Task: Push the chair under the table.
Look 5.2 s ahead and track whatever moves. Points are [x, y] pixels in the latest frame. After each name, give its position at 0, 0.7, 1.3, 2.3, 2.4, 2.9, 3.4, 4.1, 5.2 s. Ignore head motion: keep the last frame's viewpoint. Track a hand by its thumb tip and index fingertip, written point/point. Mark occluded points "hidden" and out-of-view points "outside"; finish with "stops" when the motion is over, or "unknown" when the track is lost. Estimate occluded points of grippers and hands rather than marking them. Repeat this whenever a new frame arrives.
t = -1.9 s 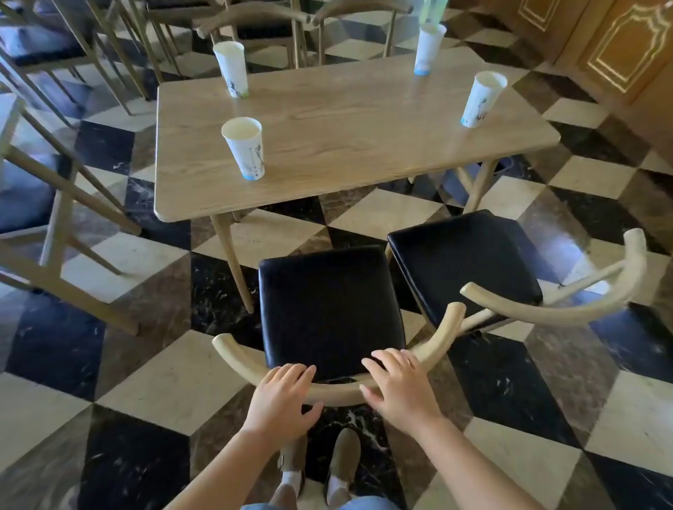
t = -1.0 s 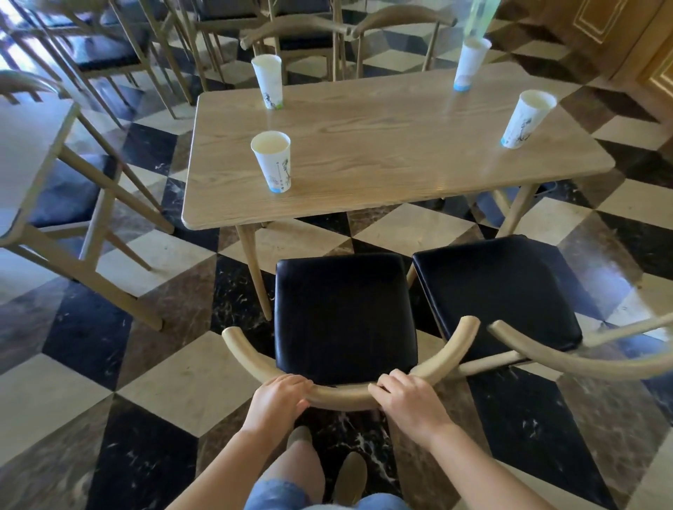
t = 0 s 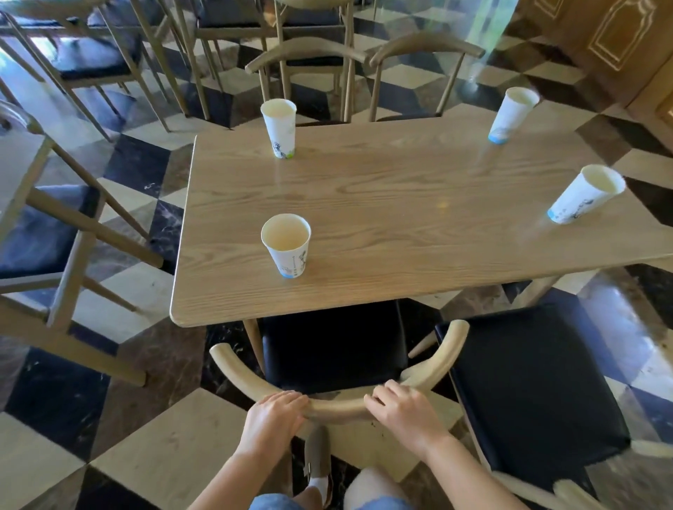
wooden chair with black seat: [334, 352] [334, 353] [337, 337] stops
wooden chair with black seat: [542, 400] [542, 400] [542, 400] [543, 400] [542, 395] [526, 390] [520, 392] [505, 382] [483, 336]
left hand: [304, 451]/[311, 418] [306, 438]/[311, 409] [396, 474]/[390, 450] outside outside outside outside outside/[668, 507] [596, 396]/[575, 378]
right hand: [393, 423]/[375, 408] [396, 422]/[379, 406] [440, 469]/[443, 440] outside outside outside outside outside outside

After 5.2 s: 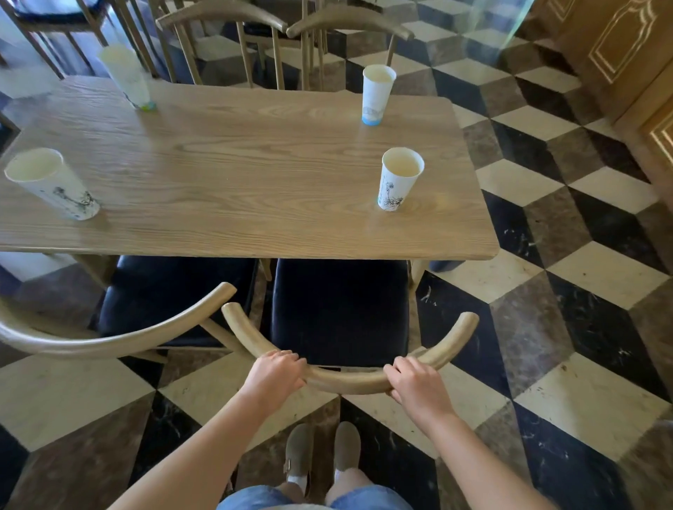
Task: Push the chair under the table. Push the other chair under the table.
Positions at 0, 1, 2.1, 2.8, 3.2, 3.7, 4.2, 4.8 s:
wooden chair with black seat: [342, 321] [358, 301] outside stops
left hand: [307, 371]/[306, 353] [327, 336]/[326, 317] [466, 334]/[460, 320] [644, 273]/[632, 253] [667, 185]/[652, 176] [653, 121]/[640, 114] [612, 76]/[600, 70] [531, 14]/[525, 7]
right hand: [395, 410]/[392, 384] [408, 362]/[405, 342] [512, 360]/[521, 344] [665, 298]/[665, 287] outside [672, 127]/[670, 119] [632, 70]/[624, 67] [551, 3]/outside

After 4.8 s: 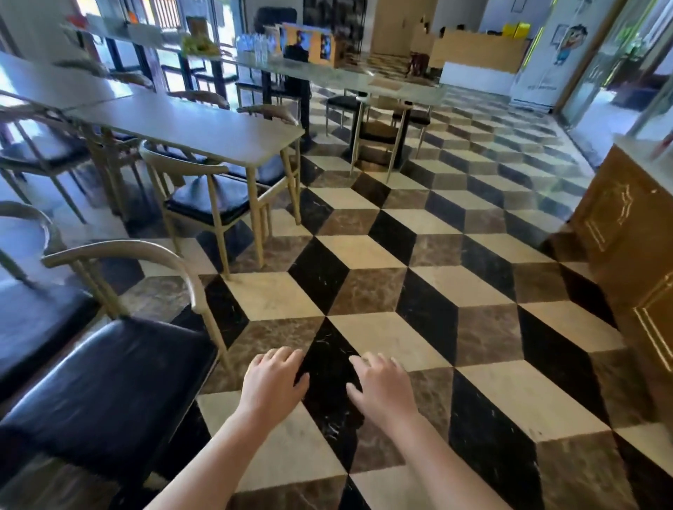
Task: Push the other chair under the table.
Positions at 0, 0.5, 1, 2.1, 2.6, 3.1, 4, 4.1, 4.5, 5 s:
wooden chair with black seat: [116, 379] [116, 379] [116, 379] [131, 359] [134, 364] [137, 367] [96, 401] [96, 403] [88, 397] [58, 423]
left hand: [304, 385]/[300, 364] [289, 281]/[278, 267] [233, 227]/[220, 222] [165, 233]/[149, 241] [173, 242]/[160, 250] [173, 250]/[164, 257] [146, 274]/[136, 282] [144, 279]/[130, 286] [143, 279]/[125, 286] [112, 300]/[93, 308]
right hand: [347, 378]/[350, 355] [308, 262]/[305, 250] [244, 218]/[233, 210] [136, 218]/[116, 224] [142, 232]/[134, 240] [147, 241]/[134, 241] [112, 263]/[95, 266] [109, 266]/[92, 266] [109, 265]/[93, 262] [78, 281]/[60, 279]

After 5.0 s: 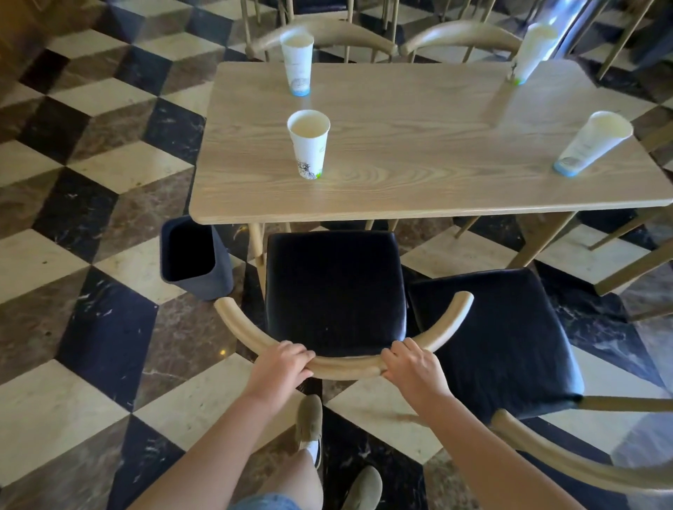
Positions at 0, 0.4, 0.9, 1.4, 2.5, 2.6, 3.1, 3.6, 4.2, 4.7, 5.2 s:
wooden chair with black seat: [336, 302] [331, 275] [329, 265] [351, 270] stops
wooden chair with black seat: [505, 352] [505, 352] [505, 352] [505, 352] [507, 353] [506, 351] [501, 352] [509, 358] [513, 337] [503, 296] [502, 273]
left hand: [305, 384]/[310, 359] [303, 334]/[306, 312] [302, 303]/[305, 283] [357, 312]/[353, 292] outside outside outside/[645, 479] outside/[641, 493] [615, 481]/[611, 449] [583, 386]/[579, 360] [554, 331]/[554, 312]
right hand: [392, 391]/[396, 374] [388, 336]/[386, 321] [384, 309]/[383, 294] [395, 310]/[398, 289] outside outside outside outside outside [665, 380]/[661, 365] [631, 327]/[629, 314]

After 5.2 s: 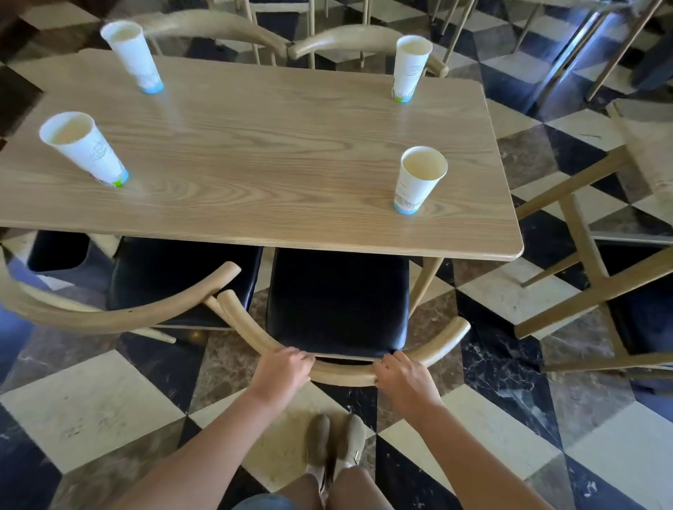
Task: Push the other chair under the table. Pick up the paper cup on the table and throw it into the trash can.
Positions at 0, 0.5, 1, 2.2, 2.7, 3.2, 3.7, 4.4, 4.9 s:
wooden chair with black seat: [339, 310] [349, 296] [353, 297] [387, 303] stops
white printed paper cup: [410, 68] [410, 68] [410, 68] [410, 68] [410, 68] [410, 68] [410, 68] [407, 70] [432, 31]
white printed paper cup: [419, 180] [419, 180] [419, 180] [419, 180] [419, 180] [419, 180] [419, 180] [419, 163] [411, 76]
left hand: [298, 396]/[304, 373] [317, 363]/[320, 342] [326, 350]/[325, 341] [591, 252]/[574, 251] [563, 158]/[541, 154] [505, 134]/[501, 132] [456, 156]/[442, 145] [454, 166]/[459, 152] [433, 76]/[432, 74]
right hand: [397, 401]/[388, 388] [411, 373]/[404, 353] [391, 345]/[393, 329] [636, 250]/[623, 229] [589, 137]/[573, 125] [522, 80]/[507, 73] [456, 50]/[444, 41] [450, 66]/[437, 62] [471, 28]/[472, 19]

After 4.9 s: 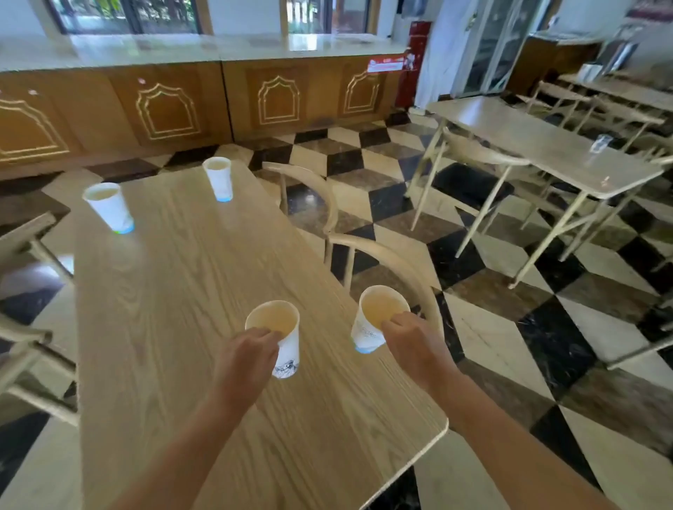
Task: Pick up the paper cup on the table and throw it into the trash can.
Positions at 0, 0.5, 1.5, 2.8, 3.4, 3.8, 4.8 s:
white printed paper cup: [377, 318] [485, 318] [579, 222] [402, 138] [331, 115] [289, 107] [185, 127]
white printed paper cup: [277, 336] [415, 312] [550, 218] [392, 142] [328, 117] [290, 109] [194, 136]
left hand: [262, 357]/[271, 354] [412, 322]/[424, 312] [552, 222]/[562, 213] [402, 140]/[403, 132] [336, 106]/[335, 110] [298, 94]/[297, 101] [204, 129]/[198, 123]
right hand: [406, 354]/[397, 346] [504, 355]/[505, 327] [605, 227]/[598, 217] [420, 137]/[414, 125] [344, 109]/[344, 105] [304, 103]/[303, 98] [189, 118]/[191, 118]

